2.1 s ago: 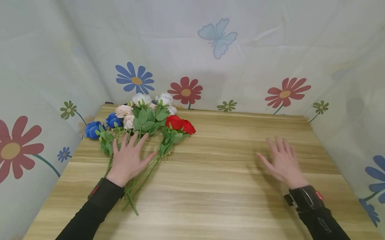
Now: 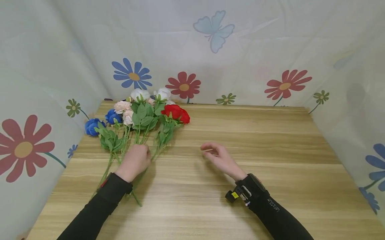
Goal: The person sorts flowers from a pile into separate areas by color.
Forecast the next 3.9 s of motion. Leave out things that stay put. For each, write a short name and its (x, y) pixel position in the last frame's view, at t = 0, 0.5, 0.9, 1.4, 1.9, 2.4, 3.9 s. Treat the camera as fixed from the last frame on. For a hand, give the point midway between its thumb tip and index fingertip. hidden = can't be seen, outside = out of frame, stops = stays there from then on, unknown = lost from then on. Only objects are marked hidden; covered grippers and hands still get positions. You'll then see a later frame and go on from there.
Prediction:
red rose with stem: (165, 131) (154, 118) (159, 109) (179, 115) (188, 119) (194, 125) (275, 127)
left hand: (151, 155) (148, 143) (160, 136) (185, 139) (198, 143) (201, 142) (203, 144)
right hand: (205, 150) (203, 151) (201, 151) (200, 152) (198, 157) (202, 159) (280, 156)

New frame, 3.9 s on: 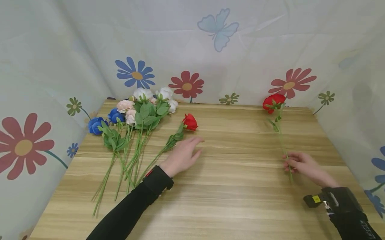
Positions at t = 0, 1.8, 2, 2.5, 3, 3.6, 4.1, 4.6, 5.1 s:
red rose with stem: (279, 128) (292, 134) stops
left hand: (206, 145) (203, 146) (202, 146) (190, 146) (177, 147) (161, 152) (157, 159) (153, 165) (153, 166)
right hand: (284, 158) (303, 157) (298, 151) (271, 141) (243, 136) (218, 139) (211, 142) stops

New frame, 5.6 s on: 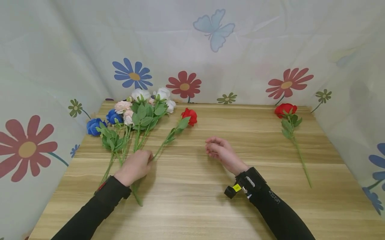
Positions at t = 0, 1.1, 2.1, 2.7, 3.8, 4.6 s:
red rose with stem: (171, 136) (193, 121) (207, 124) (211, 124) (240, 127) (278, 127)
left hand: (155, 162) (187, 151) (206, 153) (203, 153) (196, 139) (204, 140)
right hand: (209, 144) (211, 142) (205, 141) (209, 140) (243, 141) (283, 140)

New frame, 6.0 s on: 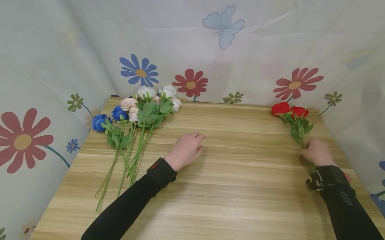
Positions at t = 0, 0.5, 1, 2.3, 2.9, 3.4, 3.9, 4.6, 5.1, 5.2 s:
white rose with stem: (146, 115) (146, 115) (146, 115) (146, 115) (146, 115) (146, 114) (145, 113) (144, 104) (165, 110) (171, 111)
left hand: (207, 142) (206, 142) (200, 140) (149, 129) (147, 138) (146, 142) (146, 140) (151, 132) (172, 136) (176, 137)
right hand: (306, 149) (305, 151) (295, 136) (211, 130) (191, 136) (189, 137) (191, 136) (192, 137) (199, 133) (200, 134)

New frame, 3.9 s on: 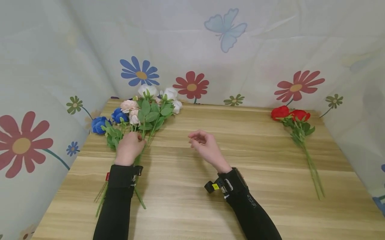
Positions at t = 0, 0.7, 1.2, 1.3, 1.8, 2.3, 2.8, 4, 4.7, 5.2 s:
white rose with stem: (146, 115) (145, 106) (166, 112) (172, 113) (181, 113) (181, 114) (179, 117) (204, 120) (251, 128) (256, 130)
left hand: (147, 142) (152, 134) (173, 138) (178, 140) (189, 141) (192, 142) (192, 143) (190, 138) stops
right hand: (193, 139) (194, 139) (200, 135) (202, 137) (197, 150) (190, 164) (189, 168) (213, 166) (253, 169) (263, 160)

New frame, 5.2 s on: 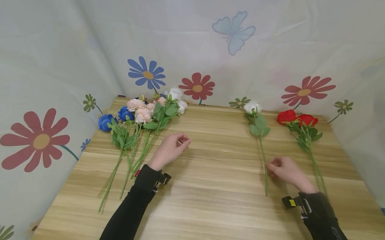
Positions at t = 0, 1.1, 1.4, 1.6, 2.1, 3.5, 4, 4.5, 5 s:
left hand: (194, 141) (195, 143) (195, 142) (192, 141) (176, 134) (151, 136) (142, 142) (140, 146) (138, 146)
right hand: (268, 164) (268, 154) (269, 152) (265, 146) (237, 137) (198, 143) (194, 146) stops

